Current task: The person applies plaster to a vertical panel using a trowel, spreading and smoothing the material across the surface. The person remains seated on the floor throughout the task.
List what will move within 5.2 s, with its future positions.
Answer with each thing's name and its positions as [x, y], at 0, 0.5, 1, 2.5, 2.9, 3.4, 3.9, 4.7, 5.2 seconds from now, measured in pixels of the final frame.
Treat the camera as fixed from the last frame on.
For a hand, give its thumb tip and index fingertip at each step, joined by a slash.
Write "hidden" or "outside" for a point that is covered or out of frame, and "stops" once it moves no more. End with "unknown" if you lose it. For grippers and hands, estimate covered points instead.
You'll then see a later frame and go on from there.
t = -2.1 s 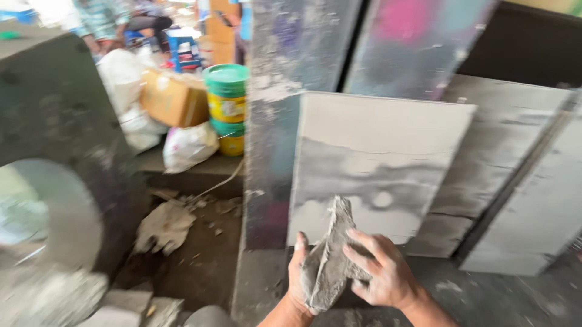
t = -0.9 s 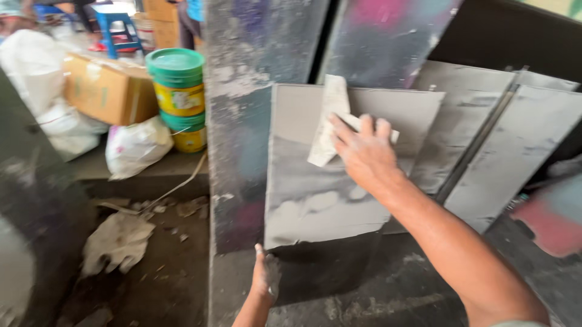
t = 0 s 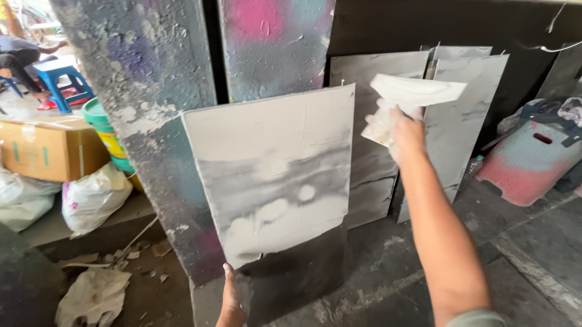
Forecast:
white plaster-covered trowel: [405, 100] [259, 126] [245, 219] [282, 325] outside [234, 184] [354, 158] [261, 255] [221, 185]
left hand: [222, 258]/[247, 267] [186, 321]/[221, 314] outside/[198, 310] [186, 301]/[234, 261] [268, 293]/[277, 273] [271, 316]/[255, 284] [264, 323]/[253, 286] [219, 304]/[200, 288] outside/[257, 306]
right hand: [394, 107]/[402, 94] [251, 137]/[261, 125] [245, 235]/[252, 230] outside/[285, 320] outside [258, 203]/[241, 194] [362, 170]/[352, 167] [277, 274]/[258, 264] [237, 202]/[221, 193]

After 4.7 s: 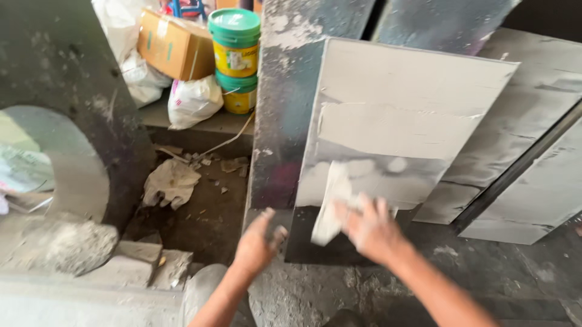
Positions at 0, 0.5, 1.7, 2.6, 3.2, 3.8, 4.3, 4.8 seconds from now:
white plaster-covered trowel: [338, 203] [327, 125] [370, 233] [301, 325] [400, 224] [245, 200] [400, 217] [354, 260]
left hand: [283, 229]/[270, 209] [317, 271]/[307, 246] [325, 221]/[364, 226] [301, 254]/[321, 252] [280, 296]/[277, 291] [297, 315]/[296, 292] [287, 325]/[283, 297] [324, 243]/[321, 230]
right hand: [347, 226]/[333, 210] [336, 147]/[324, 133] [385, 255]/[384, 229] [322, 322]/[304, 308] [389, 218]/[395, 222] [241, 212]/[257, 208] [389, 239]/[399, 219] [346, 287]/[354, 261]

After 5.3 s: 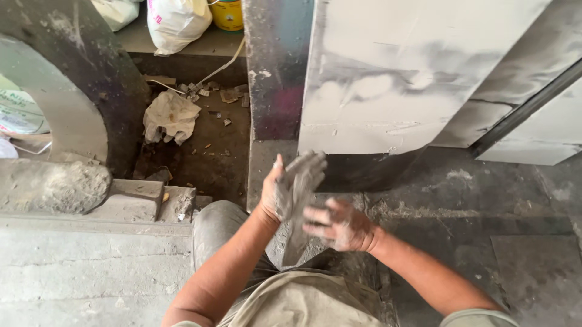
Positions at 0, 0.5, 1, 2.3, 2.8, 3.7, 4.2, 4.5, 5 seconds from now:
white plaster-covered trowel: [298, 232] [320, 115] [425, 126] [320, 207] [315, 189] [325, 200] [448, 84] [315, 85] [232, 151]
left hand: [273, 150]/[313, 147] [256, 180]/[288, 176] [278, 190]/[301, 194] [276, 139]/[304, 137] [280, 152]/[322, 151] [281, 142]/[278, 132] [286, 189]/[288, 179] [279, 180]/[281, 173] [184, 164]/[235, 144]
right hand: [320, 228]/[306, 222] [336, 140]/[325, 127] [425, 151]/[422, 137] [340, 225]/[319, 196] [333, 218]/[323, 201] [354, 205]/[320, 210] [432, 84]/[436, 89] [291, 73]/[338, 80] [255, 168]/[241, 132]

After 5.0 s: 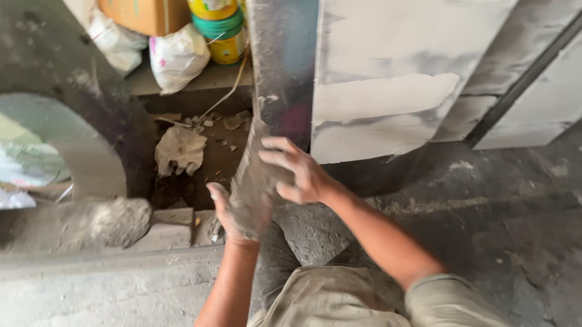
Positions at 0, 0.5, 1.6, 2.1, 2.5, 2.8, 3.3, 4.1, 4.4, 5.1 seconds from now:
white plaster-covered trowel: [256, 171] [346, 187] [359, 104] [265, 147] [325, 231] [359, 163] [321, 221] [420, 96] [357, 121] [330, 213]
left hand: [213, 189]/[254, 165] [285, 121]/[322, 111] [264, 192]/[292, 189] [228, 191]/[252, 170] [288, 172]/[311, 157] [291, 160]/[342, 152] [268, 152]/[304, 134] [253, 196]/[285, 182] [269, 198]/[292, 191] [274, 202]/[290, 192]
right hand: [278, 183]/[263, 152] [365, 196]/[356, 183] [352, 112]/[349, 116] [271, 160]/[273, 140] [341, 234]/[311, 222] [373, 195]/[360, 161] [344, 221]/[324, 213] [415, 128]/[408, 105] [368, 138]/[363, 116] [333, 218]/[329, 209]

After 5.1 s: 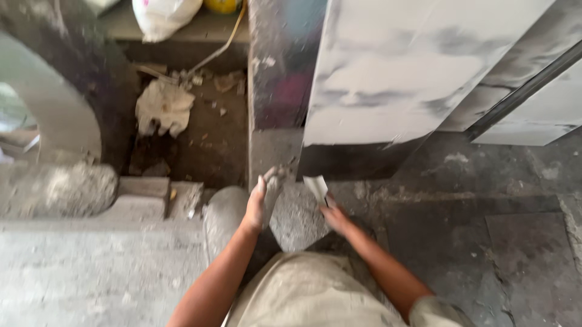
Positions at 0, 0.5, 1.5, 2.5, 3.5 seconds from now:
white plaster-covered trowel: [318, 193] [327, 221] [375, 79] [375, 146] [440, 88]
left hand: [260, 178]/[279, 167] [327, 172]/[337, 159] [304, 219]/[297, 213] [307, 136]/[297, 122] [309, 205]/[304, 199]
right hand: [320, 198]/[318, 188] [348, 226]/[326, 212] [384, 103]/[376, 93] [378, 171]/[374, 153] [445, 117]/[437, 101]

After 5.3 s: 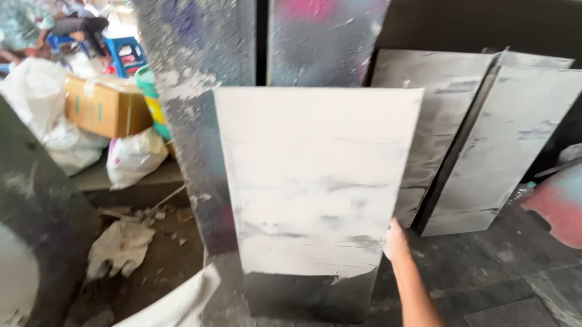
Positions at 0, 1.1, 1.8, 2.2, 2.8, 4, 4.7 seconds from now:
white plaster-covered trowel: [182, 307] outside [274, 293] [281, 240] [308, 181] [254, 154] [226, 282]
dark metal panel partly coated with plaster: [314, 213] [345, 173] [298, 161] [296, 158] [288, 171] [255, 182] [255, 182]
left hand: [216, 316]/[218, 312] outside [263, 314]/[266, 313] [274, 141]/[257, 108] [260, 141]/[254, 145] [171, 255]/[177, 227] [185, 290]/[229, 273]
right hand: [389, 206]/[375, 203] [249, 253]/[250, 251] [288, 302]/[283, 284] [294, 267]/[282, 249] [319, 196]/[306, 192] [242, 190]/[249, 165] [252, 308]/[230, 285]

